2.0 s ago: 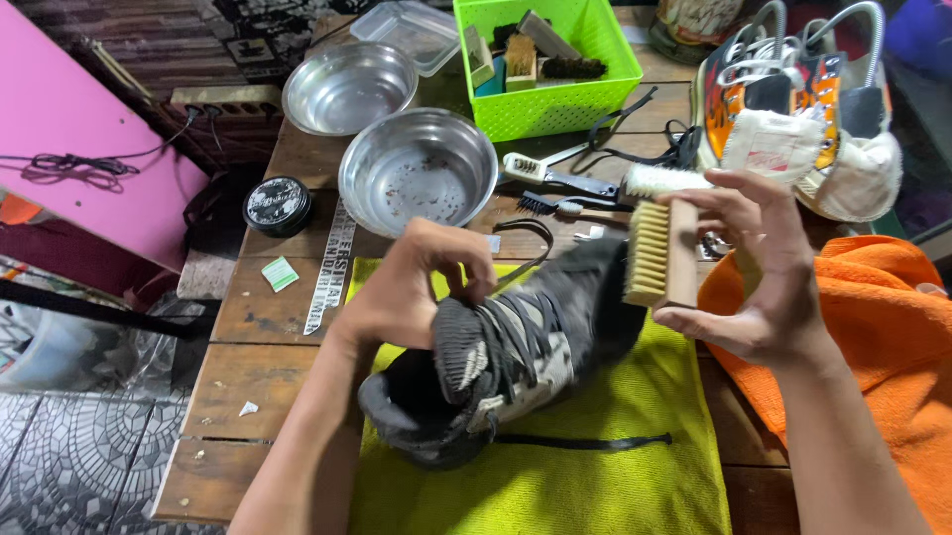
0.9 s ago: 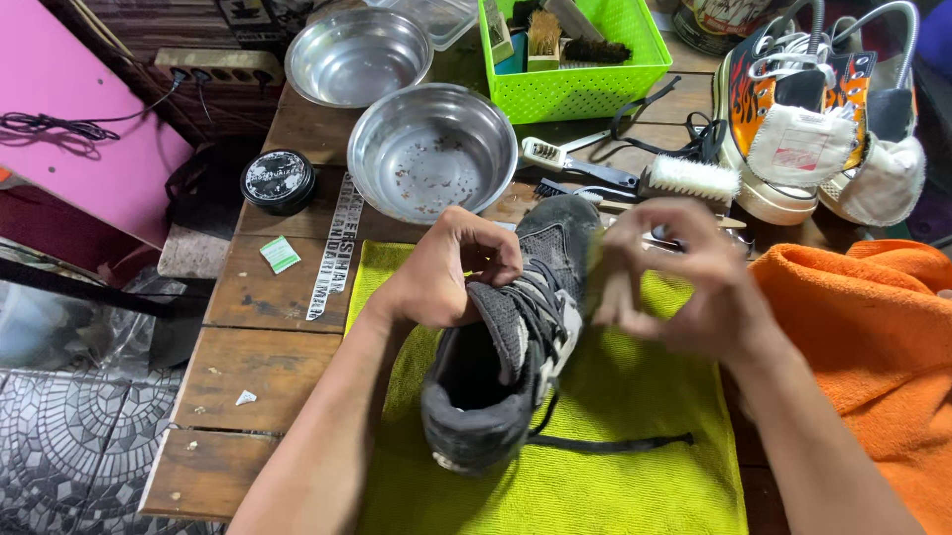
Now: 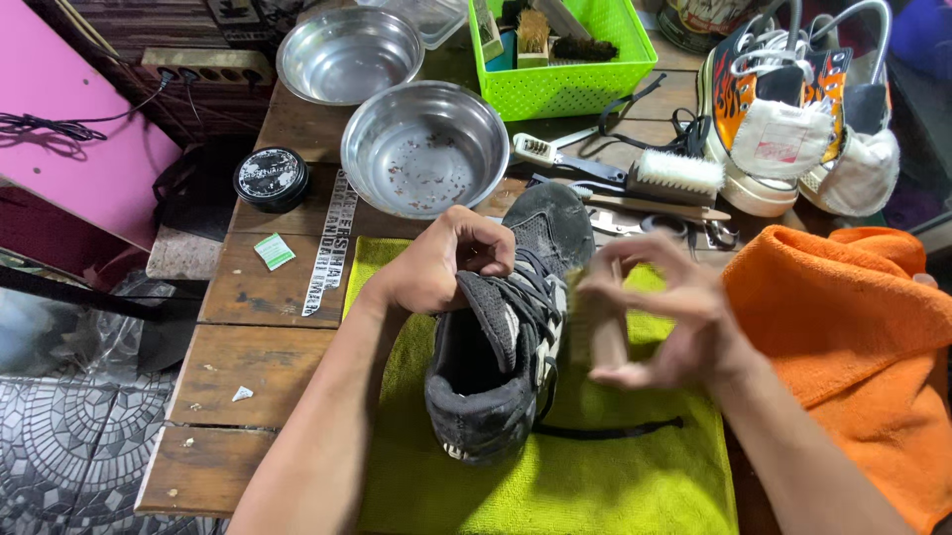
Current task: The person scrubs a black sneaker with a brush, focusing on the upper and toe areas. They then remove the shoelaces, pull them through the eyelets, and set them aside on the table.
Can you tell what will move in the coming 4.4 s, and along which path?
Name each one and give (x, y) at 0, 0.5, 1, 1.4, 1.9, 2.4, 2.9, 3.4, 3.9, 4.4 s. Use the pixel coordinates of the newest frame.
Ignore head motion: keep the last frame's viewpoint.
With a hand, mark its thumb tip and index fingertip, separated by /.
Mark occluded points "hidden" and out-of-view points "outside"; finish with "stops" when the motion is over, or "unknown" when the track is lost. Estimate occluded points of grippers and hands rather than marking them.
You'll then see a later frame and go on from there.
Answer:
black sneaker: (509, 320) (511, 320) (508, 322) (473, 351) (501, 351) (491, 354) (529, 352) (482, 350) (485, 356) (481, 348)
wooden brush with yellow bristles: (598, 320) (621, 235) (621, 224) (594, 301) (625, 250) (581, 327) (602, 171) (602, 171) (654, 166) (570, 299)
left hand: (511, 303)/(485, 280) (507, 305)/(487, 283) (487, 292)/(484, 289) (482, 306)/(455, 293) (497, 323)/(477, 305) (493, 323)/(470, 306) (501, 334)/(489, 311) (493, 322)/(459, 296) (493, 321)/(463, 292) (502, 307)/(469, 285)
right hand: (590, 373)/(588, 293) (637, 230)/(631, 211) (616, 240)/(621, 212) (584, 362)/(595, 255) (589, 293)/(628, 214) (570, 385)/(567, 291) (676, 212)/(671, 234) (609, 224)/(655, 184) (679, 179)/(717, 125) (565, 320)/(545, 269)

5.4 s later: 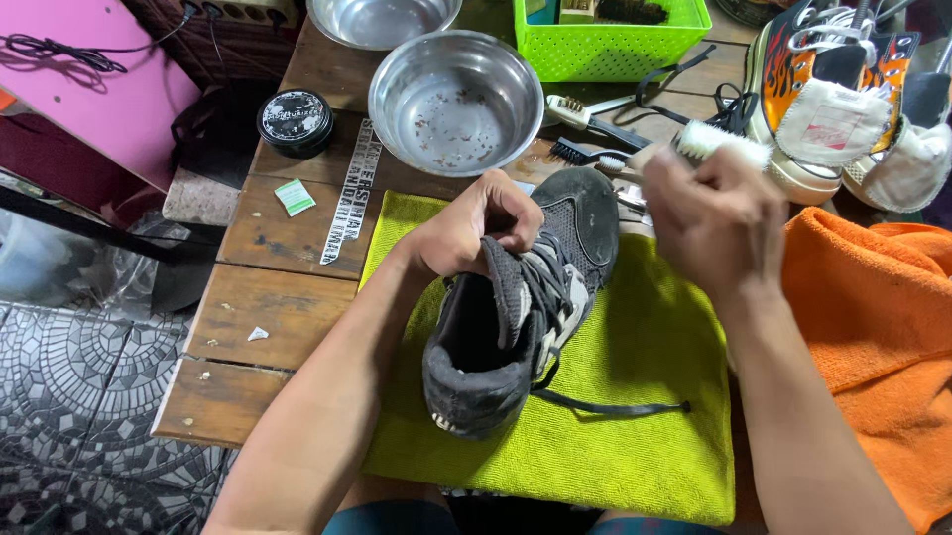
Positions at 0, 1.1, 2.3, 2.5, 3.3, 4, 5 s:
black sneaker: (521, 300) (525, 301) (500, 301) (497, 299) (514, 289) (519, 301) (508, 323)
wooden brush with yellow bristles: (654, 166) (638, 174) (623, 244) (622, 247) (641, 213) (651, 191) (597, 229)
left hand: (519, 266)/(493, 245) (519, 266)/(496, 249) (514, 243)/(478, 231) (508, 239)/(478, 228) (506, 245)/(469, 227) (521, 261)/(483, 243) (522, 298)/(500, 276)
right hand: (654, 164)/(657, 179) (653, 178)/(654, 166) (628, 266)/(614, 233) (597, 327)/(609, 230) (620, 241)/(654, 188) (638, 213)/(664, 169) (588, 254)/(591, 199)

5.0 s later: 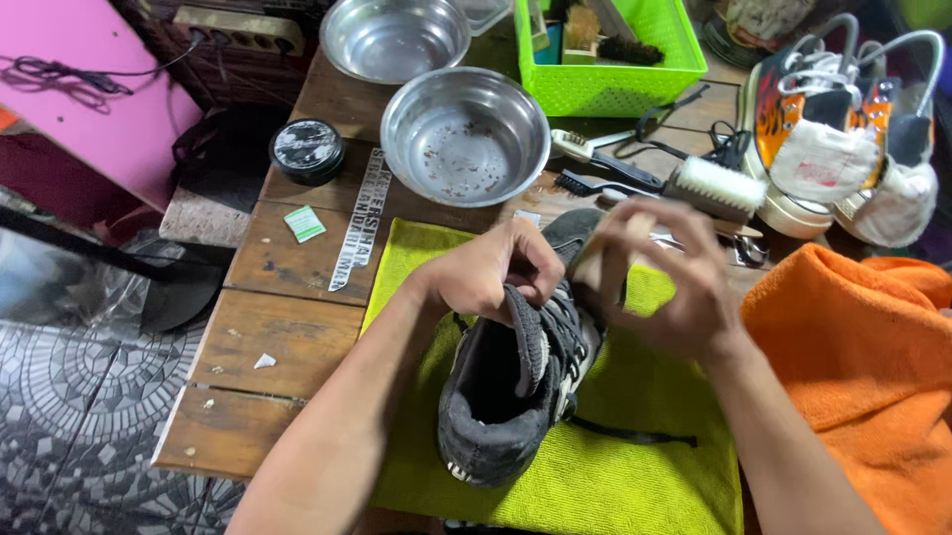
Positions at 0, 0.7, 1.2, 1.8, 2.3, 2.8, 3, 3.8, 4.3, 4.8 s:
black sneaker: (524, 351) (521, 355) (520, 374) (531, 376) (528, 380) (538, 376) (554, 370) (568, 380) stops
wooden brush with yellow bristles: (607, 259) (616, 249) (622, 250) (661, 264) (650, 276) (651, 271) (711, 224) (659, 253) (662, 236) (702, 210)
left hand: (537, 326)/(516, 304) (522, 318)/(512, 294) (522, 331)/(511, 306) (538, 334)/(515, 311) (529, 335)/(516, 312) (540, 328)/(526, 305) (546, 328)/(525, 304) (561, 341)/(546, 322) stops
right hand: (597, 282)/(602, 230) (595, 279)/(601, 230) (615, 288)/(616, 233) (648, 295)/(662, 233) (636, 322)/(622, 264) (643, 311)/(640, 263) (678, 245)/(696, 212) (644, 278)/(652, 241) (637, 251)/(648, 226) (661, 216)/(690, 182)

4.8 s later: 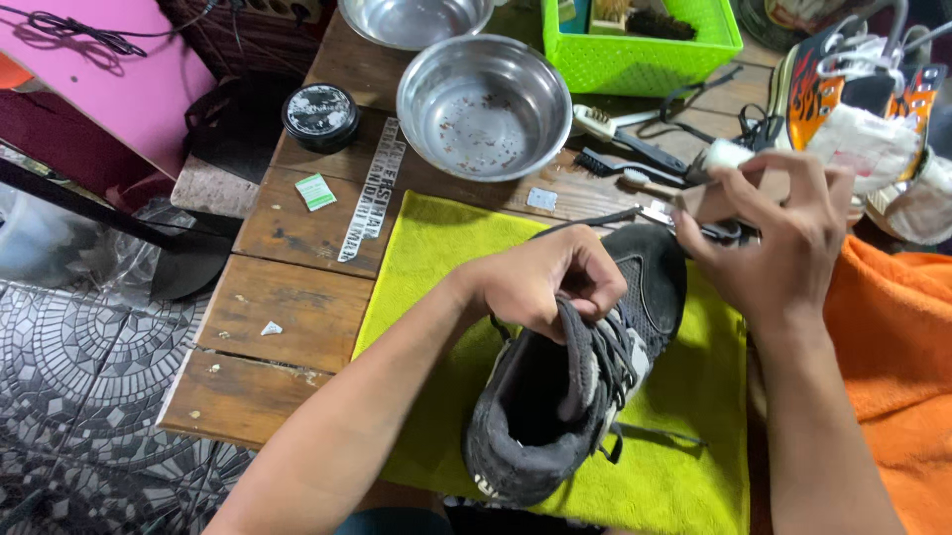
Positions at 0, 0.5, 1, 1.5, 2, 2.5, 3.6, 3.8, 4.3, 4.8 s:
black sneaker: (577, 360) (561, 368) (573, 363) (577, 364) (576, 361) (576, 362) (582, 363) (606, 380) (662, 390) (634, 352)
wooden brush with yellow bristles: (726, 199) (703, 211) (716, 208) (744, 208) (750, 212) (707, 214) (702, 235) (716, 225) (751, 221) (789, 198)
left hand: (568, 329)/(564, 304) (565, 333)/(557, 309) (564, 330)/(556, 305) (566, 331)/(556, 305) (567, 331)/(556, 304) (565, 331)/(558, 307) (553, 310)/(550, 305) (589, 333)/(568, 289) (633, 324)/(654, 252) (654, 303)/(659, 196)
right hand: (682, 204)/(715, 169) (648, 222)/(671, 189) (721, 199)/(730, 169) (850, 183)/(736, 183) (783, 200)/(734, 186) (680, 224)/(713, 213) (717, 216)/(684, 229) (739, 205)/(694, 209) (787, 218)/(736, 203) (817, 209)/(794, 172)

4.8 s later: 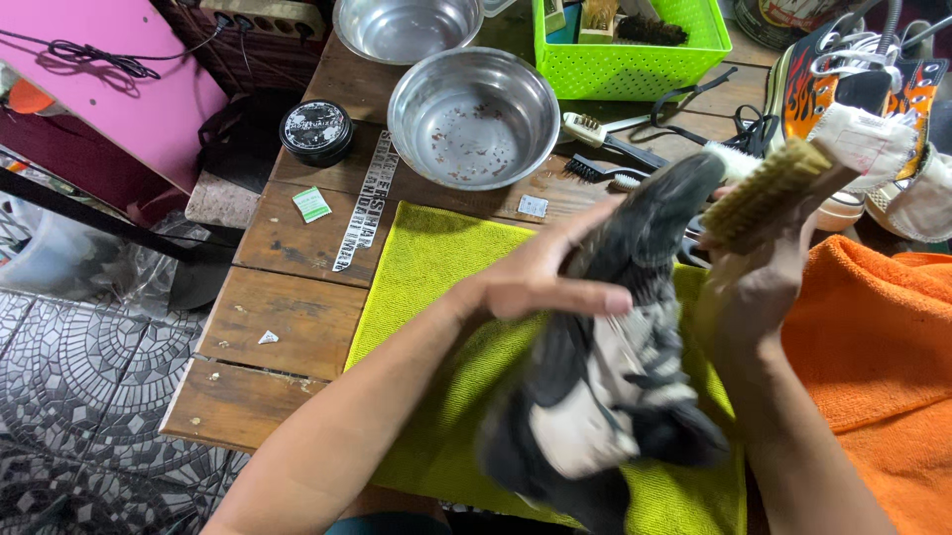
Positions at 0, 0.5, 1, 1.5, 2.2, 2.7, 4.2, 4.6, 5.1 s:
black sneaker: (613, 354) (559, 343) (562, 326) (563, 321) (561, 322) (562, 322) (548, 314) (546, 307) (541, 282)
wooden brush with yellow bristles: (773, 193) (760, 207) (675, 219) (666, 223) (745, 179) (734, 195) (642, 221) (638, 230) (628, 224)
left hand: (623, 304)/(638, 196) (618, 297)/(626, 222) (612, 274)/(606, 195) (615, 269)/(604, 190) (605, 271)/(602, 195) (608, 270)/(612, 189) (582, 249)/(610, 186) (571, 240)/(601, 199) (546, 228)/(572, 162)
right hand: (800, 204)/(779, 167) (755, 213)/(789, 171) (666, 245)/(690, 179) (673, 242)/(684, 182) (733, 199)/(773, 152) (717, 204)/(776, 154) (632, 235)/(643, 204) (635, 245)/(645, 212) (642, 241)/(644, 204)

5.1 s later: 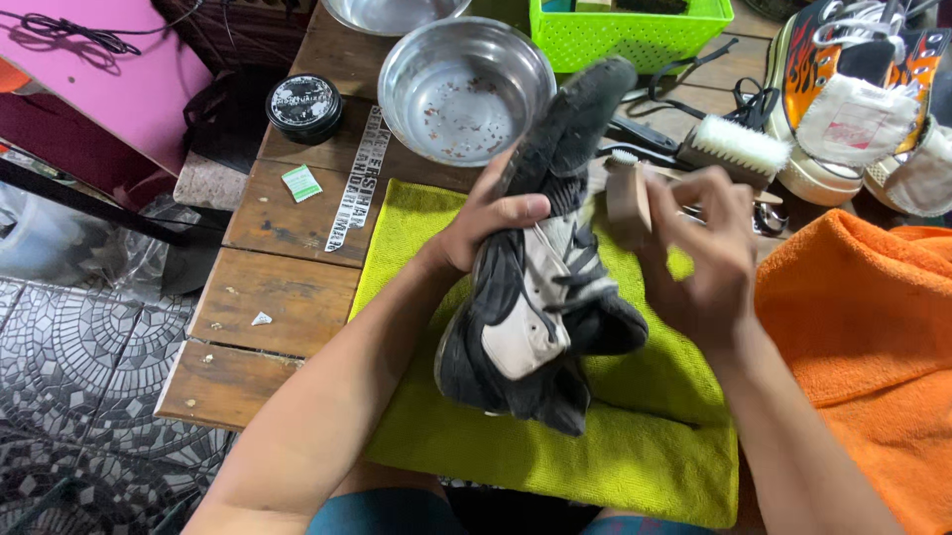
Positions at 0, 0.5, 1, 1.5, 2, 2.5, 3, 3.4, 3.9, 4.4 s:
black sneaker: (535, 260) (535, 252) (537, 258) (568, 278) (573, 276) (582, 299) (566, 293) (535, 325) stops
wooden brush with yellow bristles: (625, 201) (618, 191) (623, 187) (645, 186) (668, 191) (707, 157) (705, 159) (646, 255) (686, 176) (641, 226)
left hand: (541, 205)/(569, 137) (547, 196)/(566, 158) (523, 187)/(570, 192) (573, 215)/(598, 170) (595, 227)/(564, 75) (619, 252)/(592, 92) (609, 248)/(555, 115) (583, 278)/(607, 199) (586, 273)/(595, 196) (585, 266)/(588, 187)
right hand: (638, 217)/(641, 180) (616, 215)/(635, 172) (630, 203)/(646, 157) (656, 207)/(664, 153) (661, 197)/(672, 165) (696, 167)/(722, 128) (693, 170)/(732, 126) (646, 284)/(680, 218) (687, 197)/(719, 180) (657, 261)/(663, 191)

